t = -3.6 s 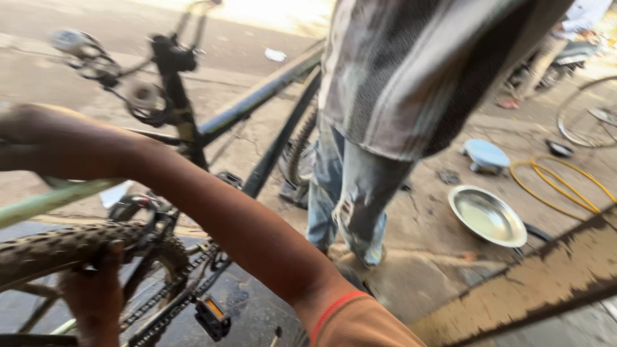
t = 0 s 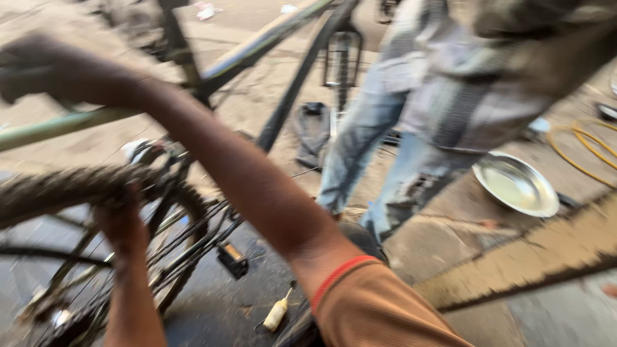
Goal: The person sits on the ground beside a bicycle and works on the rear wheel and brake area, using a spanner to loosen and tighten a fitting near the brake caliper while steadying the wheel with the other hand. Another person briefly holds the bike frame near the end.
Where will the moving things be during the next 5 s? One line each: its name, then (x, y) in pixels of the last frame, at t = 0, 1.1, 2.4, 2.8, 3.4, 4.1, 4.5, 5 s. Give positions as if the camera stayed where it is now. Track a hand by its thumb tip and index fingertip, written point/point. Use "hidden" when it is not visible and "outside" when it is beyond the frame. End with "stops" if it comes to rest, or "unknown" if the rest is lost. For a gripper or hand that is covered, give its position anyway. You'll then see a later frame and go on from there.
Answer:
green and black bicycle: (188, 154) (178, 151) hidden hidden (155, 170) (169, 153) stops
left hand: (151, 191)/(121, 169) (160, 181)/(137, 175) unknown
right hand: outside (36, 76)/(50, 85) unknown

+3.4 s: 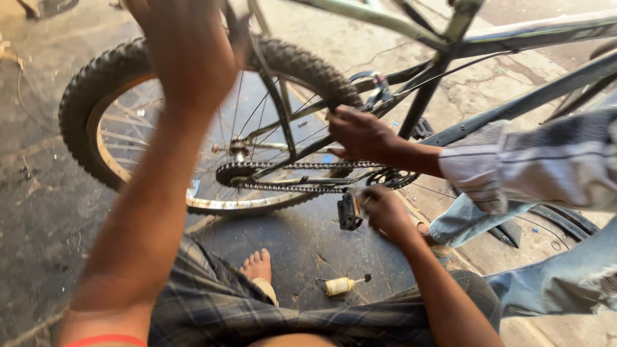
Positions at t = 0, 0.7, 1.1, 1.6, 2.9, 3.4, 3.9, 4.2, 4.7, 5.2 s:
left hand: (249, 27)/(233, 11) (364, 94)/(359, 80) (360, 98)/(361, 86) (363, 120)/(367, 78) (371, 88)/(367, 83) (375, 87)/(369, 84) (381, 67)/(383, 54) (326, 73)/(320, 65) (328, 78)/(327, 66) (330, 84)/(328, 68)
right hand: (360, 200)/(363, 201) (384, 116)/(382, 111) (380, 116)/(376, 110) (393, 112)/(389, 110) (373, 121)/(364, 110) (385, 125)/(379, 124) (377, 119)/(371, 117) (368, 128)/(350, 132) (390, 154)/(383, 163) (406, 163)/(399, 161)

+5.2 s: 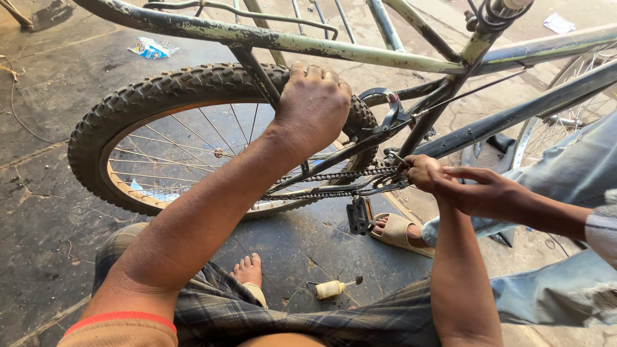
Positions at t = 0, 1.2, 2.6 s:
small metal spanner: (399, 159) (416, 128) (401, 134)
left hand: (333, 104)/(331, 87) (339, 110)/(337, 99) (370, 116)/(383, 101)
right hand: (406, 172)/(399, 170) (423, 124)/(422, 131) (405, 136)/(403, 133)

